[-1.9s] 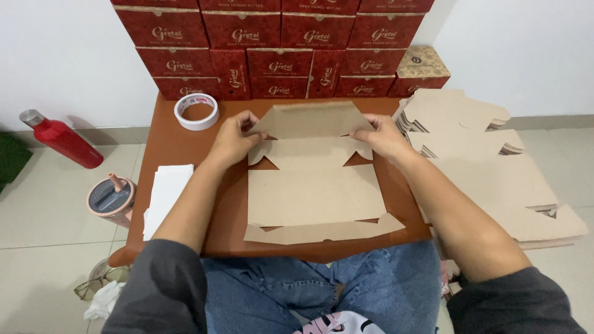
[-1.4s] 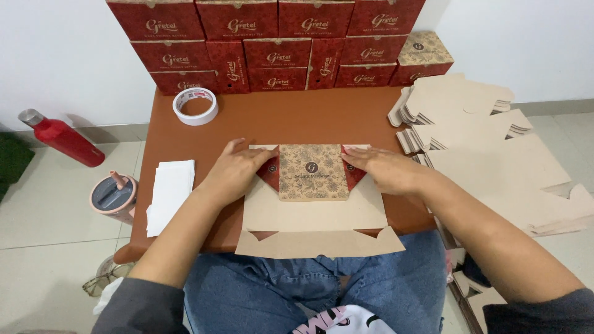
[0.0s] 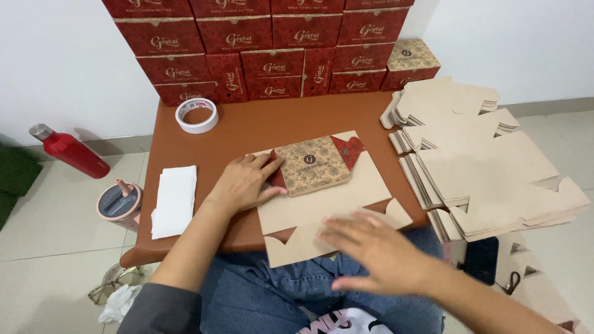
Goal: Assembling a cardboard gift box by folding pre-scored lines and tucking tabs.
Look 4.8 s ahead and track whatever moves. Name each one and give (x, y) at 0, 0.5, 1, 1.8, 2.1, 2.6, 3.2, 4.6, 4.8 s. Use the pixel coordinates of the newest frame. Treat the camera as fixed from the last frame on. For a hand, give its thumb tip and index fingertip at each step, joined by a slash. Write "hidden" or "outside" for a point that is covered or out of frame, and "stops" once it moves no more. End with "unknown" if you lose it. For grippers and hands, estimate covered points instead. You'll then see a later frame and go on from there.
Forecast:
red and tan cardboard gift box: (323, 193) (320, 176) (292, 181) (291, 182) (293, 179) (285, 171) (288, 172) (276, 171) (287, 175)
left hand: (284, 189)/(279, 154) (252, 180)/(248, 186) (211, 218)/(207, 234) (363, 226)/(355, 195) (318, 239)/(318, 205) (297, 196)/(296, 187) (283, 211)/(289, 192) (252, 257)/(241, 208) (228, 243)/(235, 218)
right hand: (332, 286)/(319, 235) (382, 212)/(365, 205) (372, 205)/(375, 171) (382, 212)/(383, 192) (374, 216)/(373, 191) (350, 227)/(348, 198) (304, 232)/(298, 202) (267, 236)/(252, 210) (281, 241)/(267, 217)

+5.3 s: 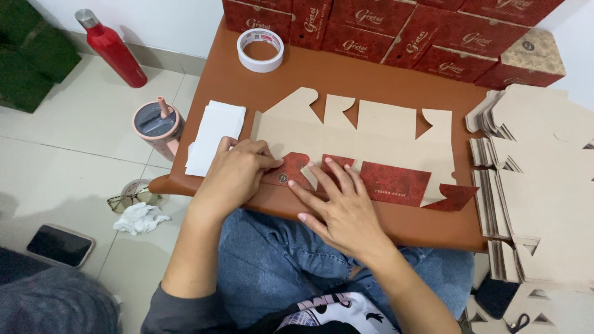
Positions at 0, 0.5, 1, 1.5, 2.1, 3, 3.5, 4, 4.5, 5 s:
red and tan cardboard gift box: (355, 148) (359, 152) (349, 156) (356, 168) (369, 182) (356, 168) (355, 171) (355, 164) (354, 169) (380, 164)
left hand: (265, 167)/(275, 170) (249, 165)/(268, 144) (307, 262)/(321, 227) (294, 213)/(328, 193) (361, 256)/(376, 231) (385, 228)/(386, 195) (378, 222)/(383, 192) (372, 191)/(377, 185) (324, 252)/(348, 192) (333, 188)/(336, 159)
right hand: (297, 215)/(290, 186) (279, 218)/(268, 193) (349, 243)/(342, 219) (399, 266)/(395, 264) (408, 268)/(410, 233) (418, 233)/(425, 204) (415, 234)/(411, 200) (399, 232)/(399, 201) (360, 226)/(364, 191) (388, 232)/(386, 198)

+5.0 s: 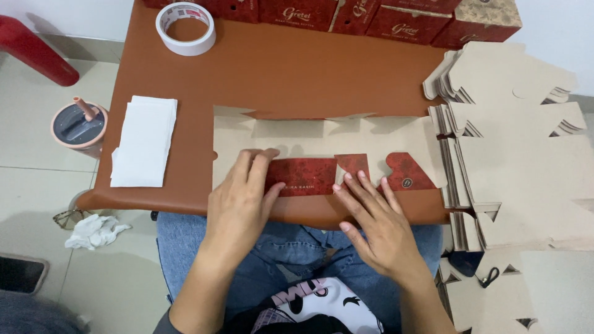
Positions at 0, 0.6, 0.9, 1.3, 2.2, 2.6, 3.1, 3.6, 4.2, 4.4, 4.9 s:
red and tan cardboard gift box: (325, 150) (320, 159) (314, 159) (315, 156) (315, 154) (279, 166) (320, 143) (319, 136) (310, 135) stops
left hand: (274, 183)/(271, 151) (237, 206)/(267, 180) (211, 237)/(224, 199) (220, 195)/(218, 166) (144, 174)/(160, 156) (181, 197)/(211, 152) (316, 173)/(315, 120) (332, 173)/(329, 167) (321, 174)/(325, 167) (324, 174)/(321, 173) (319, 176)/(320, 180)
right hand: (341, 224)/(337, 186) (268, 233)/(262, 193) (270, 231)/(259, 195) (258, 230)/(245, 195) (239, 223)/(233, 213) (316, 252)/(302, 254) (440, 198)/(441, 174) (382, 212)/(380, 205) (379, 196)/(383, 191) (378, 204)/(387, 195) (377, 206)/(380, 203)

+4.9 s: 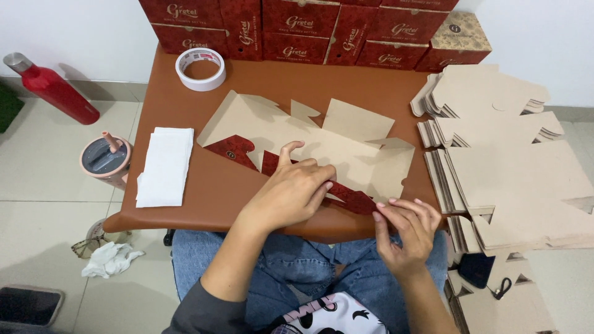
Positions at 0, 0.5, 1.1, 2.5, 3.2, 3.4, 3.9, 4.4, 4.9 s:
left hand: (322, 185)/(323, 189) (324, 182)/(330, 185) (324, 184)/(333, 186) (325, 251)/(330, 245) (290, 224)/(291, 220) (288, 218)/(289, 214) (297, 209)/(299, 190) (293, 206)/(295, 189) (293, 206)/(296, 191)
right hand: (377, 213)/(379, 208) (371, 205)/(366, 199) (366, 205)/(360, 201) (375, 233)/(360, 220) (315, 204)/(319, 196) (322, 202)/(313, 196) (337, 194)/(322, 186) (363, 179)/(364, 171) (339, 189)/(339, 183)

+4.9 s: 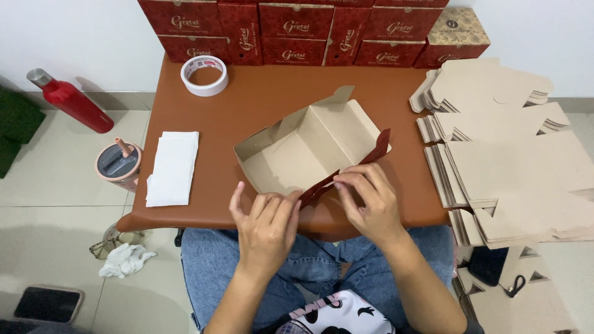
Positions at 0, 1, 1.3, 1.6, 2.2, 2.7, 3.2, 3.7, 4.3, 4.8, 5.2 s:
red and tan cardboard gift box: (311, 150) (318, 157) (320, 154) (318, 156) (323, 158) (332, 158) (339, 157) (336, 156) (337, 158) (317, 158) (316, 157)
left hand: (294, 202)/(297, 187) (308, 226)/(317, 210) (287, 192)/(303, 169) (267, 179)/(274, 175) (299, 189)/(302, 189) (333, 201)/(339, 200) (340, 209)/(343, 184) (278, 127)/(267, 121) (364, 229)/(373, 207) (337, 222)/(324, 194) (319, 210)/(318, 207)
right hand: (339, 185)/(339, 179) (384, 167)/(365, 149) (328, 232)/(329, 202) (345, 214)/(340, 207) (348, 203)/(343, 198) (346, 203)/(340, 199) (356, 221)/(348, 183) (419, 124)/(406, 116) (400, 168)/(389, 132) (365, 195)/(355, 186) (361, 191)/(354, 185)

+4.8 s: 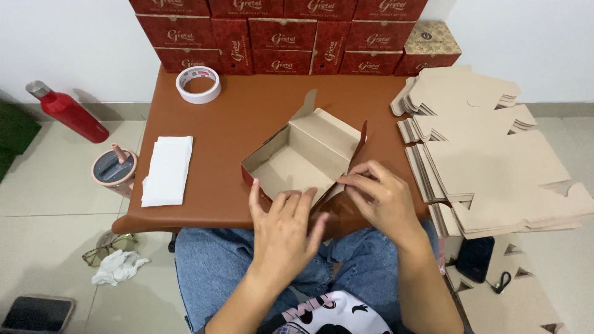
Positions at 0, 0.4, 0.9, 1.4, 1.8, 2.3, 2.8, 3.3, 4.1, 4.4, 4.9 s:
white paper sheet: (168, 171) (168, 171) (168, 171) (168, 171) (168, 171) (168, 171) (162, 166) (176, 178) (212, 221) (295, 163) (311, 174)
left hand: (324, 213)/(311, 188) (307, 203)/(306, 201) (310, 201)/(309, 197) (314, 203)/(314, 196) (306, 207)/(311, 196) (145, 215)/(149, 191) (149, 206)/(141, 180) (160, 183)/(135, 152) (223, 259)/(205, 189) (257, 171)/(253, 147) (283, 165)/(292, 155)
right hand: (350, 189)/(341, 180) (347, 185)/(340, 179) (337, 190)/(320, 188) (333, 190)/(320, 189) (342, 183)/(326, 170) (199, 227)/(189, 222) (173, 195)/(169, 190) (185, 197)/(179, 196) (253, 212)/(238, 208) (338, 164)/(330, 161) (328, 160)/(330, 162)

